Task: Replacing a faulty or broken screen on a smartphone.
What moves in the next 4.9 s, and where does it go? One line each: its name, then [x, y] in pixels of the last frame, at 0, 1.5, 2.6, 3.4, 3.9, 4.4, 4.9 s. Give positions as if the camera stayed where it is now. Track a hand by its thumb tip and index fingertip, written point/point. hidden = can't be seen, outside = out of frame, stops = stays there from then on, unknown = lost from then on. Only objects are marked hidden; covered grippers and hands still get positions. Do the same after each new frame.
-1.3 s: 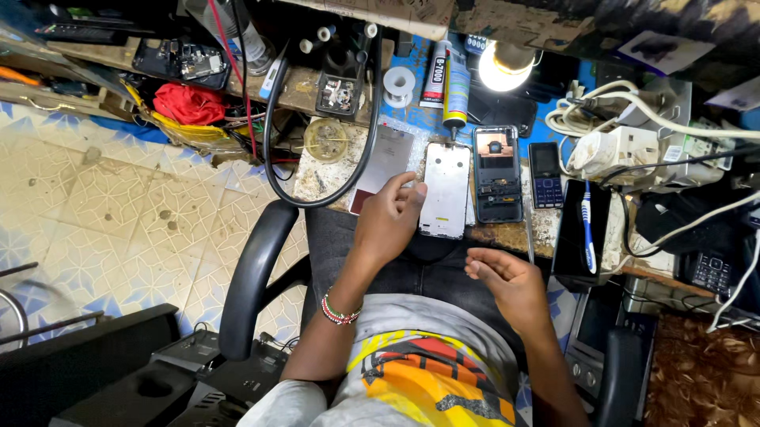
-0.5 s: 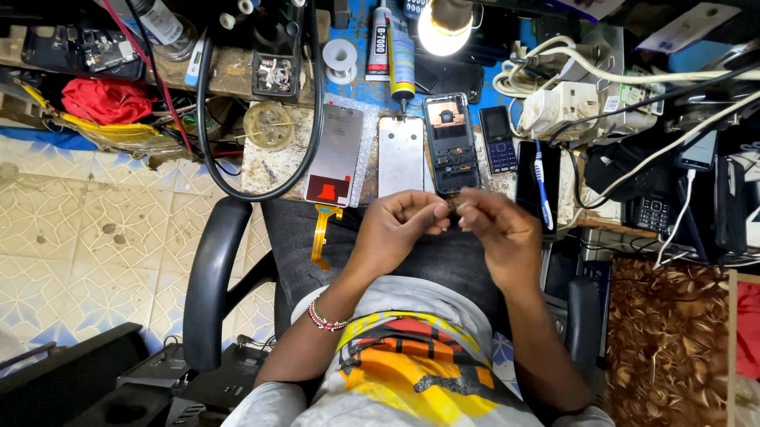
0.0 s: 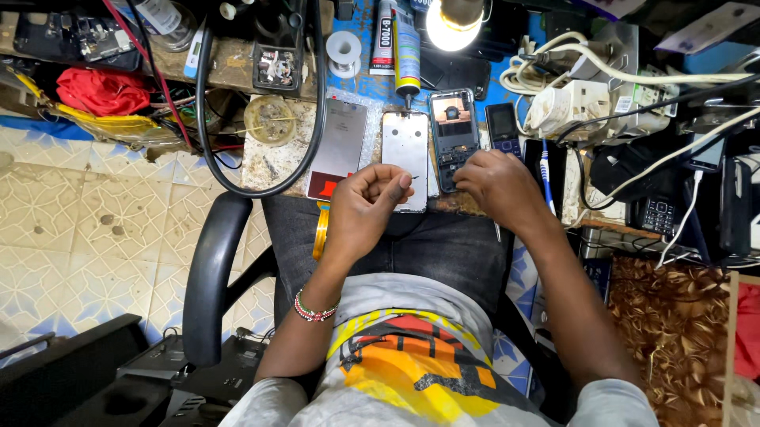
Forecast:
tiny thin black speaker mesh strip: [413, 177] [428, 196] [453, 232] [439, 236] [431, 248] [431, 251] [433, 255]
left hand: [411, 179]/[411, 178] [422, 193]/[432, 199] [444, 232]/[450, 221] [426, 238]/[429, 228] [426, 246]/[424, 235] [424, 255]/[426, 245] [426, 262]/[430, 249]
right hand: [455, 181]/[458, 177] [460, 209]/[458, 193] [465, 226]/[466, 216] [453, 239]/[453, 230] [440, 247]/[440, 242] [439, 260]/[440, 252] [437, 261]/[438, 255]

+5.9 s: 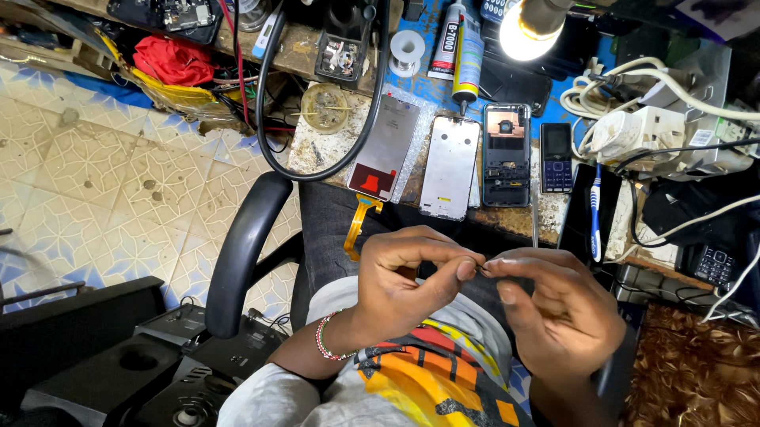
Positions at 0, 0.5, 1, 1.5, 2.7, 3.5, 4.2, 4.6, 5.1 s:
tiny thin black speaker mesh strip: [482, 267] [483, 264] [488, 266] [491, 262] [487, 252] [489, 259] stops
left hand: [474, 263]/[478, 263] [474, 260]/[479, 260] [479, 269]/[488, 255] [480, 265]/[487, 255] [476, 255]/[478, 245] [479, 260]/[484, 247] [486, 266]/[489, 251] [487, 266]/[492, 253] [482, 264]/[486, 256]
right hand: [506, 279]/[506, 263] [489, 268]/[504, 261] [499, 269]/[505, 262] [504, 272]/[505, 264] [496, 264]/[499, 257] [498, 263]/[502, 256] [499, 271]/[502, 263] stops

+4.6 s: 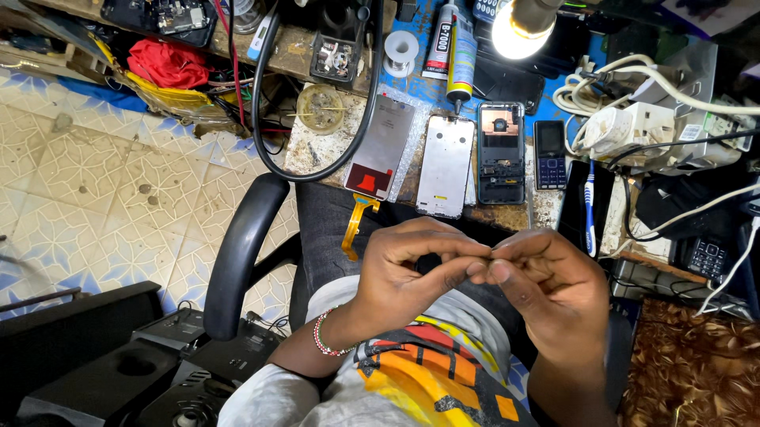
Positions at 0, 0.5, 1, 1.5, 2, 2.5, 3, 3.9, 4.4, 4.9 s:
tiny thin black speaker mesh strip: [489, 257] [487, 256] [478, 250] [479, 251] [477, 252] [480, 251] [480, 252] [480, 246] [478, 245] [485, 247]
left hand: [484, 260]/[489, 247] [479, 259]/[483, 251] [467, 255]/[469, 242] [469, 253]/[472, 243] [468, 255]/[472, 245] [468, 257]/[473, 244] [470, 257]/[474, 247] [468, 248]/[470, 238] [467, 247]/[469, 237] [475, 256]/[478, 241]
right hand: [497, 266]/[499, 259] [493, 264]/[499, 258] [499, 262]/[513, 255] [485, 256]/[496, 255] [482, 259]/[500, 253] [491, 261]/[492, 253] [497, 256]/[495, 253] stops

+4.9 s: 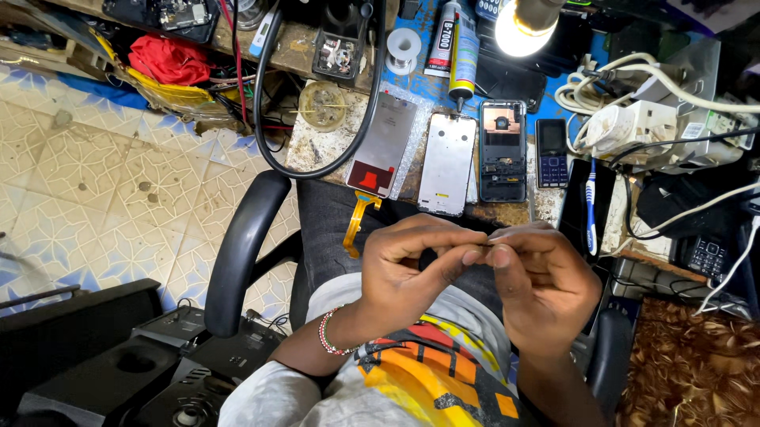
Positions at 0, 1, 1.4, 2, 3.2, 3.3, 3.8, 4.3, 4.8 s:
tiny thin black speaker mesh strip: [487, 244] [489, 250] [493, 252] [487, 259] [478, 258] [478, 258] [485, 265] [478, 263] [477, 266]
left hand: [477, 253]/[480, 238] [476, 259]/[479, 246] [477, 259]/[483, 248] [480, 263]/[482, 253] [469, 260]/[476, 252] [469, 259]/[478, 253] [474, 272]/[479, 257] [467, 263]/[469, 255] [471, 267]/[470, 256]
right hand: [500, 248]/[501, 247] [498, 262]/[496, 258] [498, 263]/[500, 259] [492, 266]/[498, 264] [478, 267]/[493, 264] [478, 266]/[491, 264] [492, 271]/[500, 265] [483, 273]/[497, 265] [491, 272]/[487, 265]

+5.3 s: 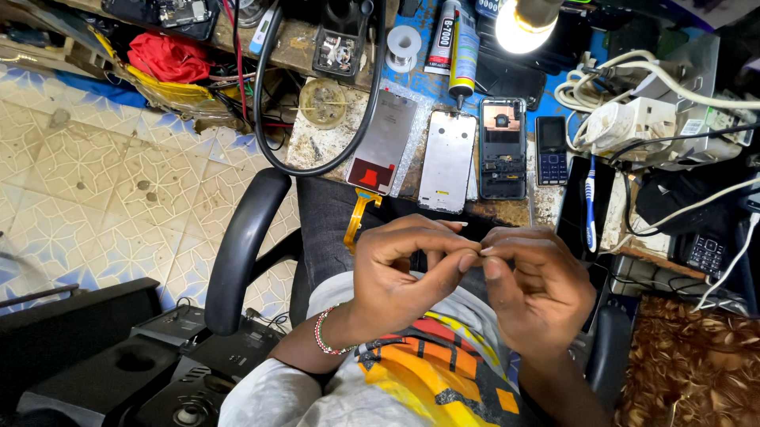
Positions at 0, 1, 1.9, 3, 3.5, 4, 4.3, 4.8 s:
silver smartphone mid-frame: [448, 161] [448, 161] [459, 180] [486, 327] [460, 296] [446, 289] [457, 300] [467, 305]
tiny thin black speaker mesh strip: [480, 254] [465, 185] [500, 201] [541, 287] [547, 264] [554, 258] [551, 267] [542, 264]
left hand: [473, 255]/[474, 249] [417, 200]/[425, 215] [402, 172]/[440, 189] [386, 257]/[532, 274] [380, 212]/[515, 239] [389, 273]/[377, 225] [407, 275]/[437, 216] [380, 222]/[514, 250]
right hand: [490, 257]/[489, 255] [474, 187]/[475, 183] [507, 207]/[509, 204] [564, 297]/[553, 291] [565, 263]/[554, 279] [570, 260]/[560, 273] [572, 273]/[558, 274] [562, 270]/[552, 273]

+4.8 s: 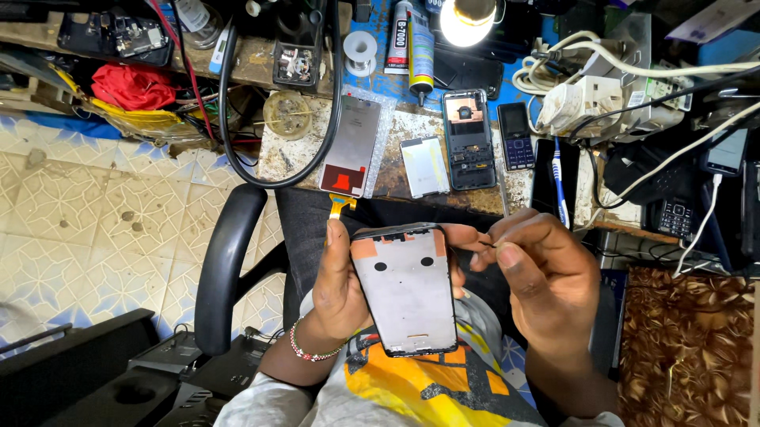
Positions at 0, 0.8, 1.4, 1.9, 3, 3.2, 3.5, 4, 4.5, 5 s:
silver smartphone mid-frame: [406, 289] [406, 288] [413, 291] [414, 289] [418, 290] [418, 290] [415, 289] [420, 289] [419, 292] [423, 299]
tiny thin black speaker mesh strip: [488, 244] [485, 243] [462, 250] [444, 248] [446, 242] [443, 234] [441, 229] [440, 231] hidden hidden
left hand: [328, 222]/[463, 234] [331, 227]/[469, 237] [359, 208]/[463, 219] [365, 212]/[463, 222] [381, 208]/[462, 222] [384, 211]/[457, 220] [408, 227]/[457, 218] [435, 241]/[459, 222] [435, 241]/[463, 227] [433, 243]/[469, 238]
right hand: [505, 248]/[499, 252] [498, 244]/[496, 250] [481, 252]/[481, 252] [459, 247]/[459, 248] [459, 244]/[461, 238] [452, 236]/[452, 233] [451, 235]/[451, 230] [455, 233]/[457, 237] [456, 237]/[461, 243] [485, 229]/[489, 228]

